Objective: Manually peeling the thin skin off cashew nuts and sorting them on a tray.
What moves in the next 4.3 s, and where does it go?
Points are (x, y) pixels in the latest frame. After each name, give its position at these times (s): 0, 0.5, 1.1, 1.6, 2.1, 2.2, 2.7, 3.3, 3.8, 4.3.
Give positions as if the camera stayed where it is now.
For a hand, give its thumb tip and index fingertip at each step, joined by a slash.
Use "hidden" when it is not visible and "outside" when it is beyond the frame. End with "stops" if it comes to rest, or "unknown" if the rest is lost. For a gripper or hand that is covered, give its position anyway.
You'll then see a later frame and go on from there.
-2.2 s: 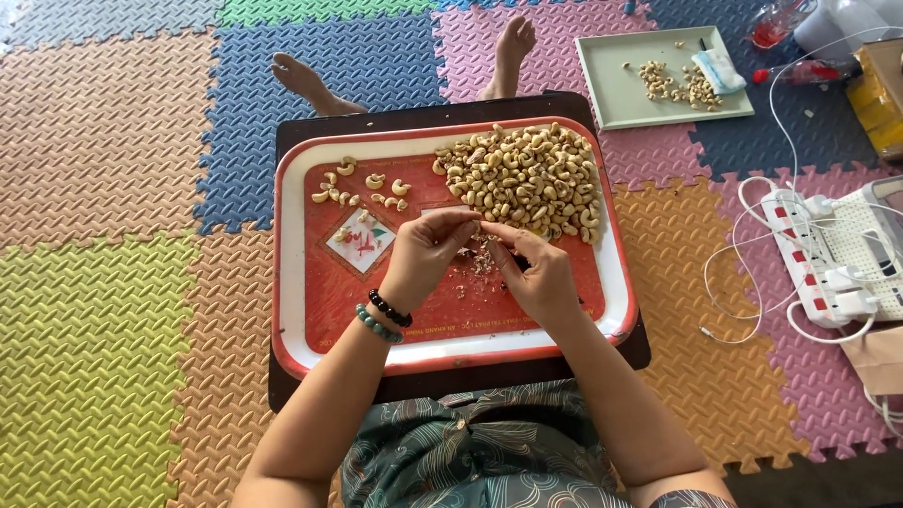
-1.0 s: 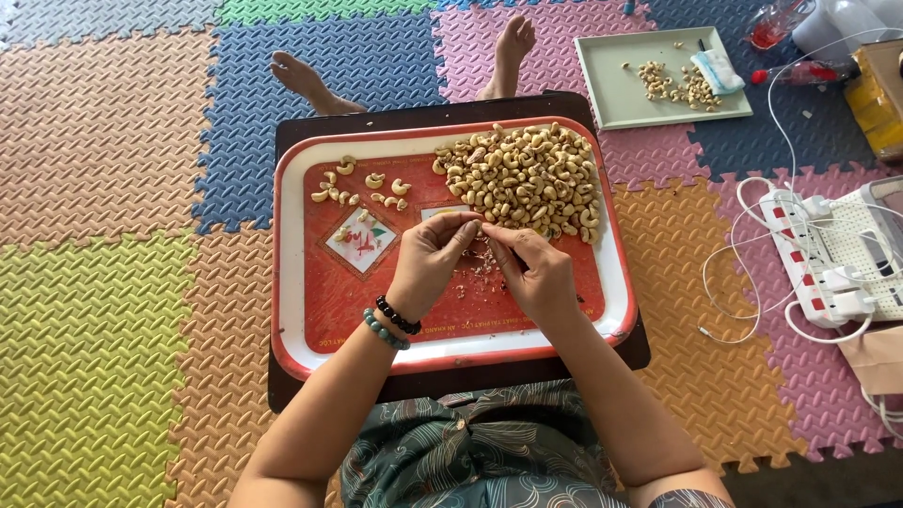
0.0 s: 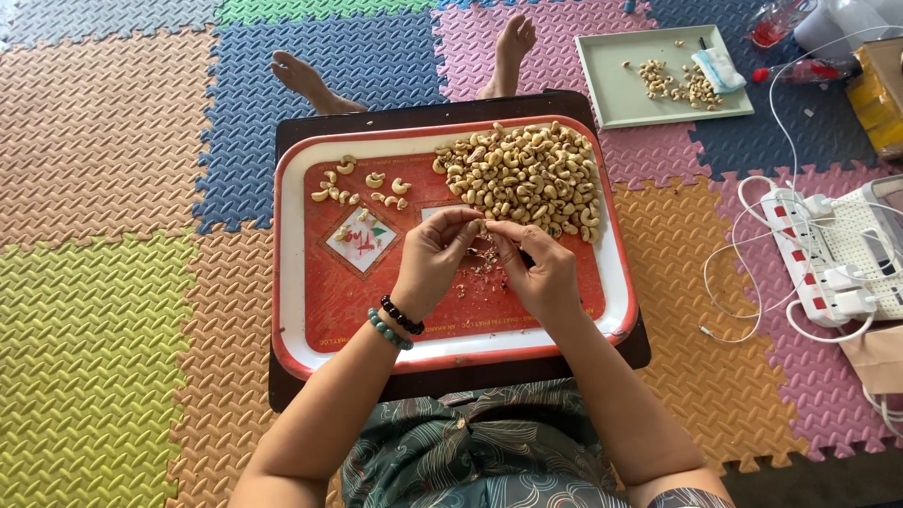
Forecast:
left hand: (470, 223)/(476, 213) (471, 224)/(478, 216) (471, 222)/(480, 214) (469, 220)/(472, 216) (469, 229)/(470, 220) (473, 231)/(473, 221) (487, 242)/(482, 229) (488, 246)/(483, 225) (486, 240)/(483, 222) (480, 243)/(480, 225)

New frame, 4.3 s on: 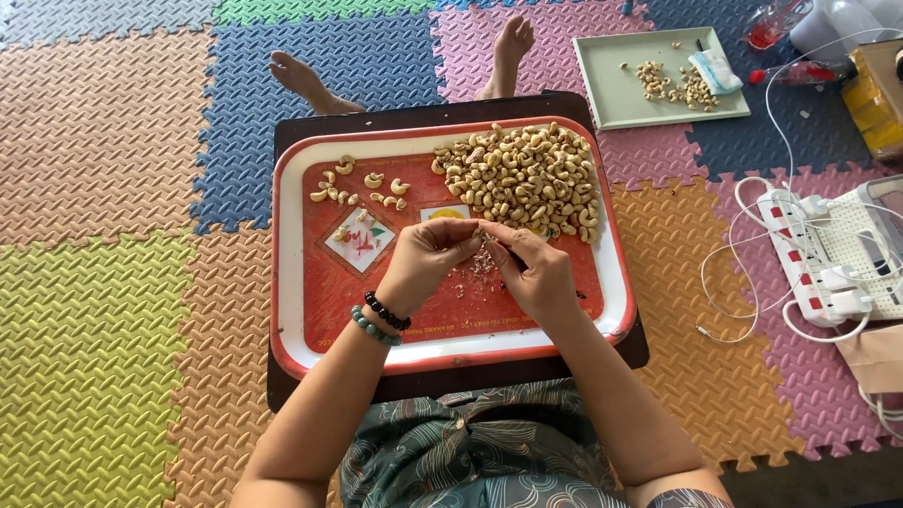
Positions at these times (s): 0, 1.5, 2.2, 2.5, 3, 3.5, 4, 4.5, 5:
small black-handled knife: (519, 262) (522, 261) (524, 260) (521, 261) (522, 260) (522, 260) (539, 250) stops
cashew nut: (480, 233) (481, 227) (481, 227) (479, 230) (481, 230) (480, 231) (426, 202) (374, 174) (374, 174)
left hand: (478, 243)/(478, 225) (475, 234)/(478, 221) (473, 231)/(479, 219) (473, 234)/(479, 221) (471, 237)/(478, 224) (471, 234)/(481, 222) (421, 199)/(426, 188) (430, 206)/(458, 184) (466, 207)/(462, 199)
right hand: (488, 244)/(482, 224) (487, 239)/(483, 220) (491, 238)/(485, 225) (491, 240)/(485, 228) (490, 237)/(484, 224) (491, 238)/(484, 227) (514, 225)/(508, 212) (507, 227)/(502, 212) (507, 229)/(500, 215)

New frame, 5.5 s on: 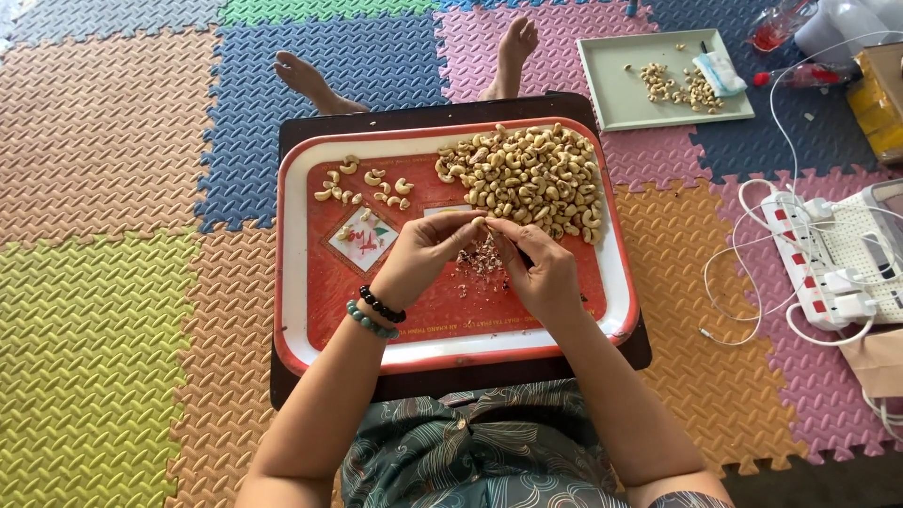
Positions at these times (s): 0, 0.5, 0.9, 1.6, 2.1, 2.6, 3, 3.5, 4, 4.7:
cashew nut: hidden hidden hidden hidden hidden hidden hidden (463, 214) (471, 218) (487, 226)
left hand: (476, 226)/(484, 210) (477, 237)/(483, 223) (475, 239)/(483, 223) (479, 241)/(489, 228) (465, 231)/(481, 219) (434, 202)/(456, 177) (432, 210)/(440, 201) (458, 215)/(453, 212) (380, 178)/(385, 170) (484, 238)/(487, 220)

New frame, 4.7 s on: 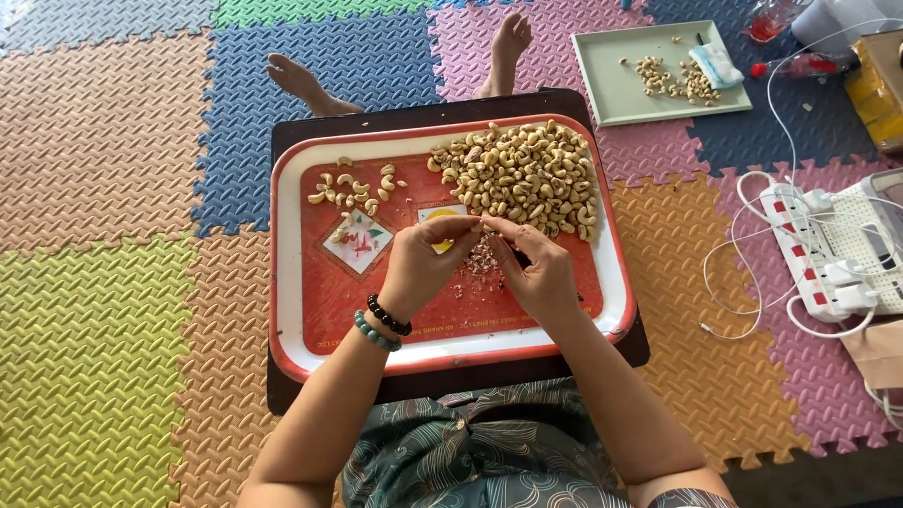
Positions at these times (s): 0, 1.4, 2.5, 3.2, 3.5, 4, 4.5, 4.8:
cashew nut: hidden hidden hidden hidden (444, 228) (448, 223) (473, 224) (477, 224)
left hand: (478, 237)/(481, 219) (478, 242)/(473, 227) (475, 241)/(478, 229) (473, 230)/(482, 229) (404, 197)/(404, 197) (450, 226)/(448, 216) (467, 230)/(478, 212) (469, 232)/(472, 213)

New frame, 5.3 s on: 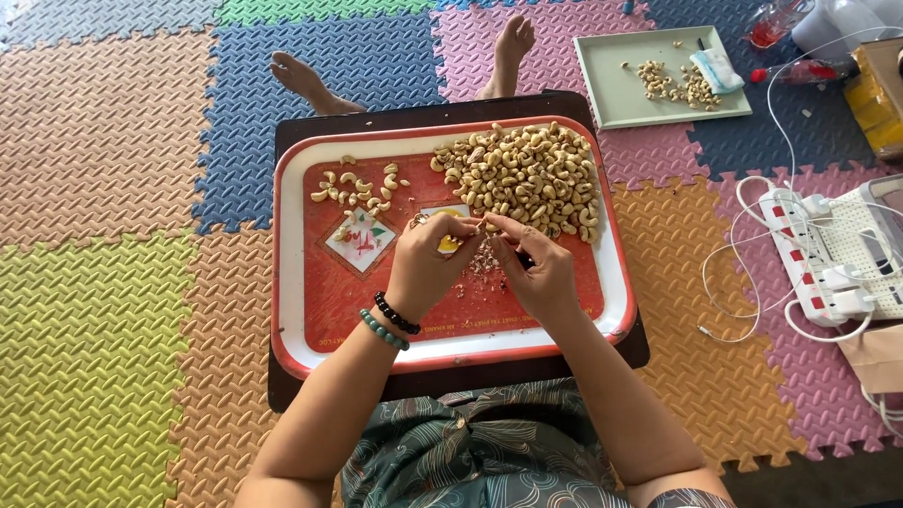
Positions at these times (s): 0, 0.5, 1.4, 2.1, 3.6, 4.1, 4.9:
left hand: (481, 236)/(471, 236) (480, 237)/(472, 244) (478, 236)/(482, 213) stops

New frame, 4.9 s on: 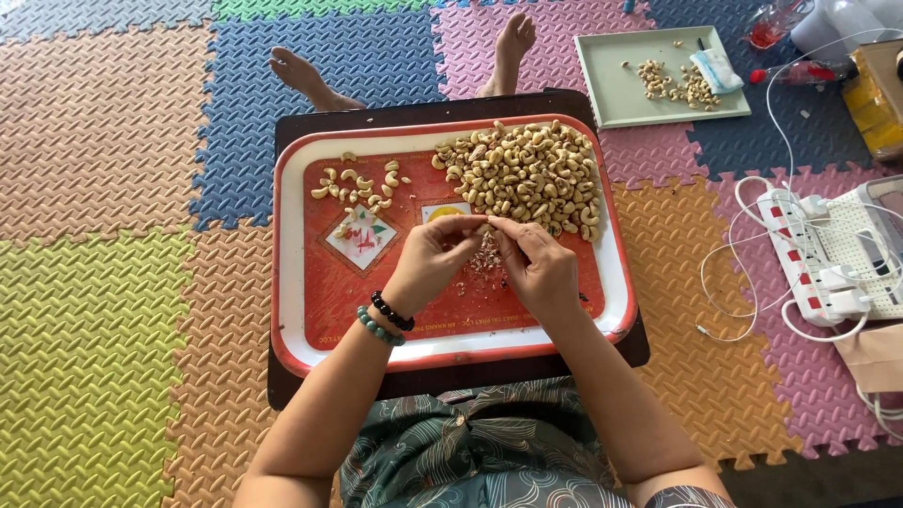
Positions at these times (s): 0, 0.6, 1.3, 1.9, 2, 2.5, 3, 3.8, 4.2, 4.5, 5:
left hand: (484, 237)/(484, 217) (475, 228)/(481, 218) (480, 232)/(484, 220) (484, 232)/(485, 221) (485, 230)/(485, 217) (480, 232)/(481, 211) (471, 224)/(471, 208) (472, 228)/(477, 215) (475, 231)/(482, 212) (476, 234)/(480, 217) (484, 234)/(486, 222)

